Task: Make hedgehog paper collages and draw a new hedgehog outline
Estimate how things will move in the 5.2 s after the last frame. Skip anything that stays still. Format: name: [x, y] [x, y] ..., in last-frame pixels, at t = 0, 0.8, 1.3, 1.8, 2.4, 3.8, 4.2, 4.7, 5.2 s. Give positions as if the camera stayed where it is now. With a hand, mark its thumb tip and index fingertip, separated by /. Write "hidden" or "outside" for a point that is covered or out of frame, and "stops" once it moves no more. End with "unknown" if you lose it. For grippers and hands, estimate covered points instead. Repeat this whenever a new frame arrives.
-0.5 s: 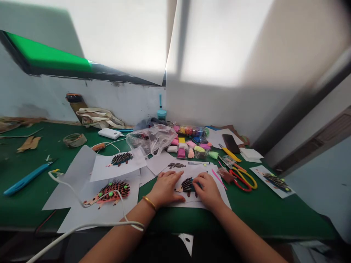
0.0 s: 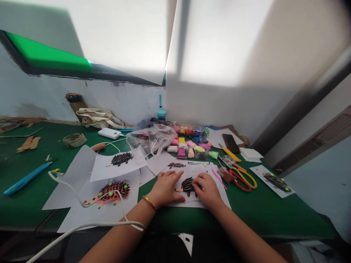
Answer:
sunflower seed: hidden hidden hidden [191, 177] [193, 182] [191, 184] hidden hidden hidden
left hand: [184, 203]/[183, 172] [184, 202]/[183, 172] [171, 167]/[170, 168] [189, 175]/[189, 177] [188, 204]/[188, 175] [188, 205]/[188, 175] [187, 202]/[186, 173] [170, 164]/[170, 164] [183, 165]/[183, 166]
right hand: [195, 184]/[192, 185] [199, 182]/[195, 175] [203, 180]/[198, 168] [196, 178]/[193, 177] [197, 183]/[196, 185] [194, 184]/[192, 185] [202, 180]/[198, 170] [202, 170]/[199, 161] [196, 172]/[193, 166]

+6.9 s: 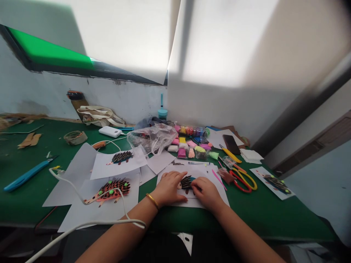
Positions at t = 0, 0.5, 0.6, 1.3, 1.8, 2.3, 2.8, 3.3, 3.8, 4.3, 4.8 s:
blue hedgehog picture card: [188, 185] [188, 185] [188, 185] [188, 185] [190, 187] [191, 194] [190, 190] stops
left hand: [186, 202]/[187, 173] [186, 202]/[187, 173] [186, 202]/[187, 173] [186, 203]/[188, 173] [180, 180]/[180, 167] [183, 184]/[184, 181] [180, 178]/[183, 176] [180, 179]/[183, 178] [177, 181]/[182, 176] [177, 180]/[183, 178] [177, 180]/[183, 178]
right hand: [194, 186]/[191, 187] [194, 187]/[191, 187] [196, 187]/[194, 185] [197, 183]/[194, 181] [203, 177]/[196, 167] [204, 175]/[198, 170] [197, 168]/[193, 166] [187, 162]/[186, 164] [201, 172]/[200, 174] [196, 175]/[189, 173] [189, 177]/[186, 179]

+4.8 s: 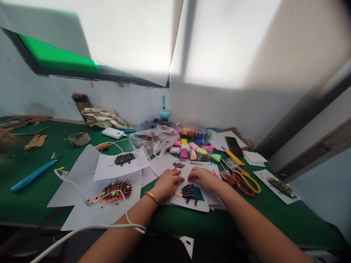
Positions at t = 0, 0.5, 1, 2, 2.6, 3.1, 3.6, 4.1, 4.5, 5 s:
blue hedgehog picture card: [190, 194] [190, 194] [191, 196] [191, 196] [190, 194] [189, 189] [191, 186] stops
left hand: [179, 182]/[185, 180] [180, 182]/[186, 180] [178, 185]/[184, 185] [181, 185]/[184, 180] [180, 182]/[184, 181] [177, 178]/[183, 177] [184, 204]/[185, 178] stops
right hand: [191, 179]/[188, 181] [191, 178]/[188, 179] [194, 179]/[191, 179] [204, 175]/[201, 173] [204, 183]/[202, 185] [202, 179]/[202, 182] [201, 172]/[197, 170] [196, 177]/[194, 177] stops

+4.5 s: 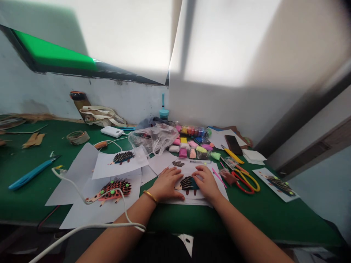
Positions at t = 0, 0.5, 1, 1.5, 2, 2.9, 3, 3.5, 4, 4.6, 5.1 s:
sunflower seed: hidden hidden hidden hidden hidden hidden hidden [186, 163] [195, 170] [195, 177] [193, 178]
left hand: [183, 202]/[184, 177] [183, 202]/[184, 177] [184, 202]/[185, 177] [183, 203]/[185, 176] [183, 202]/[185, 176] [180, 164]/[179, 165] [181, 164]/[179, 164] [185, 163]/[184, 165] [196, 182]/[193, 170] unknown
right hand: [195, 176]/[192, 176] [193, 176]/[191, 177] [194, 177]/[191, 176] [198, 180]/[190, 176] [198, 179]/[192, 177] [201, 176]/[194, 172] [201, 176]/[195, 172] [199, 173]/[196, 168] [201, 172]/[195, 170] [197, 178]/[194, 174] [196, 179]/[192, 174]

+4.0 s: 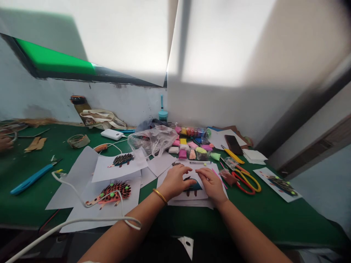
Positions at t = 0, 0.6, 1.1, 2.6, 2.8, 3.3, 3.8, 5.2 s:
sunflower seed: [195, 171] [195, 178] [193, 179] [191, 179] [191, 179] hidden hidden hidden
right hand: [200, 173]/[195, 171] [197, 179]/[194, 176] [196, 180]/[192, 176] [194, 179]/[192, 181] [194, 178]/[191, 180] [197, 179]/[193, 181] [201, 175]/[197, 171] [197, 176]/[194, 174]

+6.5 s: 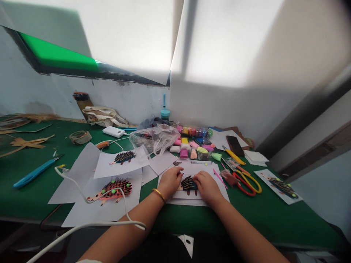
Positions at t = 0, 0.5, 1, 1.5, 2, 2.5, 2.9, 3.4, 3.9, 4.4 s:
sunflower seed: [182, 172] [182, 172] [185, 173] [187, 175] [190, 177] [198, 180] [196, 182] [195, 183] [194, 183] hidden
left hand: [181, 174]/[184, 170] [181, 174]/[184, 170] [181, 176]/[188, 174] [182, 175]/[187, 171] [187, 177]/[188, 178] [194, 198]/[192, 171] [192, 201]/[192, 171] [192, 201]/[192, 171] [192, 200]/[192, 172] [193, 198]/[191, 169]
right hand: [196, 180]/[193, 182] [200, 180]/[197, 181] [200, 182]/[193, 181] [199, 183]/[193, 182] [197, 181]/[193, 175] [201, 180]/[199, 182] [199, 182]/[197, 183] [198, 183]/[196, 184] [197, 183]/[196, 185] [203, 178]/[199, 176]

